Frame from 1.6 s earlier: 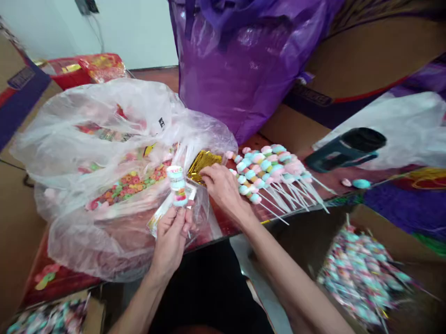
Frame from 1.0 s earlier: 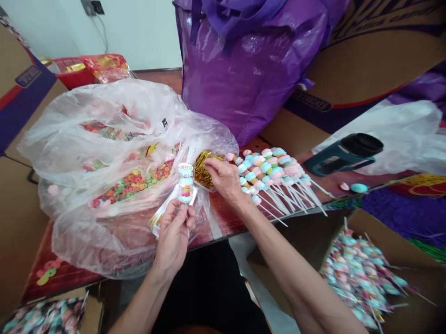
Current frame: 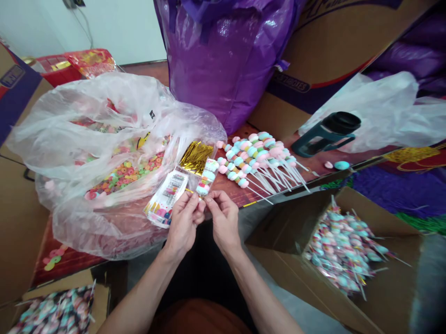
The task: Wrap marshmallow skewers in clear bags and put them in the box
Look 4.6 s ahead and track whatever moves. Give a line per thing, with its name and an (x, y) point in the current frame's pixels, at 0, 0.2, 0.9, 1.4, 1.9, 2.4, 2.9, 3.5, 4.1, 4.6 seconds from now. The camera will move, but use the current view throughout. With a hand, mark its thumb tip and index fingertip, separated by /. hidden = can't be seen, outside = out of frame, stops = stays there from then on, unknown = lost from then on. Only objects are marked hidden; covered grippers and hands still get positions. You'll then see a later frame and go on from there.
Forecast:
bagged marshmallow skewer: (207, 178) (208, 182) (207, 180) (216, 182) (232, 194) hidden hidden hidden hidden hidden
clear printed wrapper bag: hidden hidden hidden hidden hidden (174, 192) (194, 190) (212, 200) (219, 198) (216, 199)
gold twist tie: (201, 197) (203, 201) (209, 203) (214, 207) (231, 228) hidden hidden hidden hidden hidden
left hand: (204, 194)/(196, 201) (205, 200)/(194, 207) (210, 199)/(202, 201) (206, 190)/(213, 197) (235, 216)/(238, 222) (173, 194)/(175, 191) (196, 190)/(194, 192) (209, 201)/(213, 212) (216, 198)/(207, 203) (214, 191)/(208, 198)
right hand: (206, 196)/(207, 200) (205, 199)/(209, 203) (215, 207)/(205, 203) (220, 202)/(217, 209) (235, 224)/(227, 223) (335, 224)/(347, 238) (202, 204)/(204, 199) (219, 201)/(218, 205) (225, 204)/(226, 209) (234, 198)/(234, 219)

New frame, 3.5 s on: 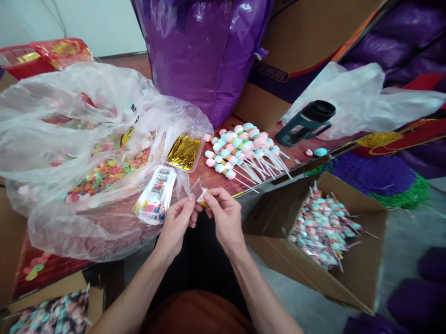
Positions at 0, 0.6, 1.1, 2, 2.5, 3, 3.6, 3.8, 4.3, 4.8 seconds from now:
pastel marshmallow skewer: (220, 168) (220, 168) (220, 168) (228, 192) (217, 197) (202, 192) (193, 186) (179, 180) (138, 174) (154, 172)
clear printed wrapper bag: (198, 193) (205, 191) (203, 193) (184, 179) (197, 185) (198, 188) (193, 186) (179, 180) (138, 173) (153, 171)
left hand: (194, 195)/(200, 206) (201, 191)/(193, 197) (199, 185)/(194, 191) (179, 170)/(176, 180) (194, 175)/(190, 178) (200, 180)/(199, 182) (202, 188)/(203, 188) (193, 191)/(197, 185) (152, 188)/(156, 187) (159, 189)/(160, 191)
right hand: (205, 193)/(205, 198) (211, 196)/(212, 201) (219, 190)/(221, 210) (250, 209)/(246, 212) (242, 212)/(237, 214) (224, 210)/(217, 213) (214, 197)/(214, 194) (197, 191)/(200, 199) (179, 171)/(174, 175) (179, 149)/(175, 154)

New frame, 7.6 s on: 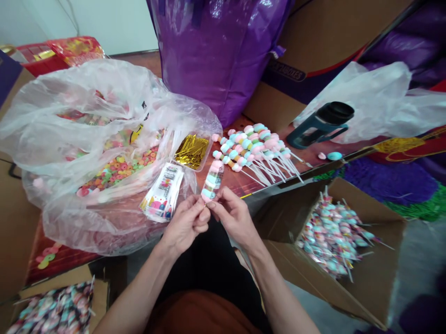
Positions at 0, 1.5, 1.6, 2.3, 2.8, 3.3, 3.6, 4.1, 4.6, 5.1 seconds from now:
pastel marshmallow skewer: (213, 181) (206, 188) (224, 191) hidden hidden hidden hidden hidden hidden hidden
clear printed wrapper bag: (213, 181) (206, 188) (224, 191) hidden hidden hidden hidden hidden hidden hidden
pastel marshmallow skewer: (227, 161) (227, 161) (227, 161) (227, 161) (227, 161) (227, 161) (227, 161) (234, 164) (232, 199) (215, 198)
clear printed wrapper bag: hidden hidden hidden (171, 186) (206, 196) (209, 197) (209, 189) (191, 180) (199, 184) (199, 186)
gold twist tie: (207, 203) (228, 214) (227, 219) hidden hidden hidden hidden hidden hidden hidden
left hand: (210, 199)/(205, 204) (227, 209)/(231, 214) (233, 217)/(235, 220) (174, 183)/(174, 185) (198, 197)/(205, 208) (203, 187)/(197, 198) (199, 178)/(190, 188) (180, 170)/(177, 177) (187, 175)/(183, 180) (197, 180)/(196, 181)
right hand: (207, 203)/(214, 209) (225, 220)/(219, 223) (225, 229)/(221, 235) (224, 212)/(223, 205) (212, 198)/(210, 205) (223, 193)/(221, 209) (237, 182)/(231, 199) (250, 177)/(245, 177) (259, 216)/(252, 215) (239, 217)/(232, 218)

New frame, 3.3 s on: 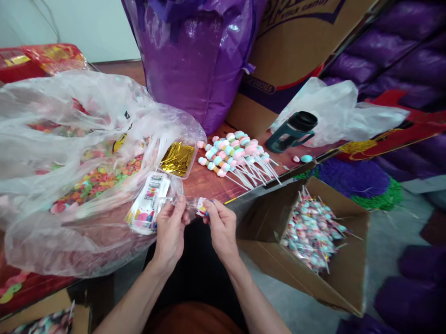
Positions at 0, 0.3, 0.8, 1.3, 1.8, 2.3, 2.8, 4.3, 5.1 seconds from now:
pastel marshmallow skewer: (212, 167) (212, 167) (217, 170) (216, 205) (200, 205) (188, 200) (181, 184) (183, 187) (193, 191)
clear printed wrapper bag: (193, 205) (193, 197) (175, 189) (183, 193) (183, 195) (184, 197) (181, 184) (182, 188) (192, 192)
gold twist tie: hidden hidden hidden hidden hidden hidden hidden (168, 205) (183, 213)
left hand: (186, 195)/(182, 206) (182, 186)/(174, 197) (164, 180)/(162, 186) (170, 184)/(167, 189) (181, 189)/(180, 189) (186, 191)/(186, 192) (195, 201)/(197, 199) (177, 208)/(173, 211) (182, 207)/(183, 210)
right hand: (207, 200)/(206, 216) (220, 188)/(215, 205) (232, 182)/(228, 182) (241, 221)/(235, 220) (223, 222)/(217, 224) (209, 217)/(203, 221) (194, 203)/(199, 199) (178, 210)/(183, 217) (187, 210)/(192, 215)

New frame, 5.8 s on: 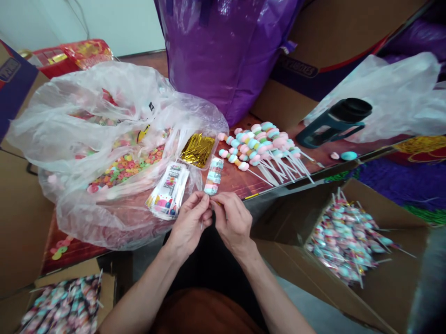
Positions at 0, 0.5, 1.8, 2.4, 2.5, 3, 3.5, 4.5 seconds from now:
pastel marshmallow skewer: (214, 176) (219, 197) hidden hidden hidden hidden hidden hidden
clear printed wrapper bag: (214, 176) (219, 197) hidden hidden hidden hidden hidden hidden
pastel marshmallow skewer: (233, 160) (233, 160) (233, 160) (233, 160) (233, 160) (233, 160) (231, 164) (217, 192)
clear printed wrapper bag: hidden hidden (185, 186) (203, 196) (206, 196) (204, 185) (197, 180) (181, 178)
left hand: (215, 197)/(207, 201) (210, 192)/(219, 217) (187, 183)/(187, 186) (201, 190)/(194, 194) (202, 189)/(195, 194) (196, 174)/(189, 183) (185, 169)/(181, 177) (165, 169)/(165, 176)
right hand: (215, 201)/(206, 202) (226, 203)/(221, 208) (207, 208)/(209, 198) (218, 198)/(219, 209) (223, 194)/(224, 210) (245, 177)/(239, 189) (251, 174)/(246, 175) (237, 206)/(235, 208)

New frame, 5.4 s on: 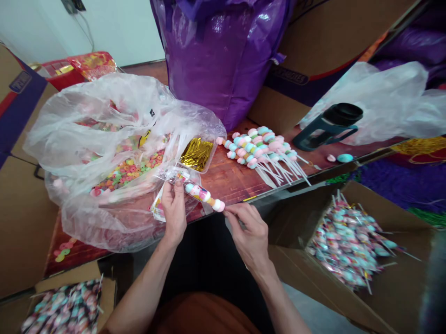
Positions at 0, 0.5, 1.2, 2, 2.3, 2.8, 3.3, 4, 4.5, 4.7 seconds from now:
pastel marshmallow skewer: (205, 197) (202, 199) (199, 195) (200, 196) (196, 191) (193, 188) (186, 187) (170, 186) (166, 177) (164, 176)
clear printed wrapper bag: (184, 184) (190, 189) (193, 190) (195, 192) (196, 191) (193, 188) (188, 189) (171, 186) (167, 178) (166, 176)
left hand: (180, 178)/(181, 181) (191, 182)/(191, 184) (198, 189)/(197, 188) (199, 186)/(197, 192) (205, 192)/(205, 194) (206, 194)/(208, 195) (199, 195)/(204, 194) (188, 202)/(194, 195) (172, 191)/(178, 194) (171, 190)/(170, 199)
right hand: (228, 211)/(222, 213) (223, 214)/(217, 216) (220, 210)/(213, 212) (225, 210)/(216, 211) (217, 206)/(209, 208) (218, 216)/(215, 225) (209, 216)/(208, 229) (188, 198)/(190, 217) (188, 154)/(184, 156) (186, 155)/(183, 159)

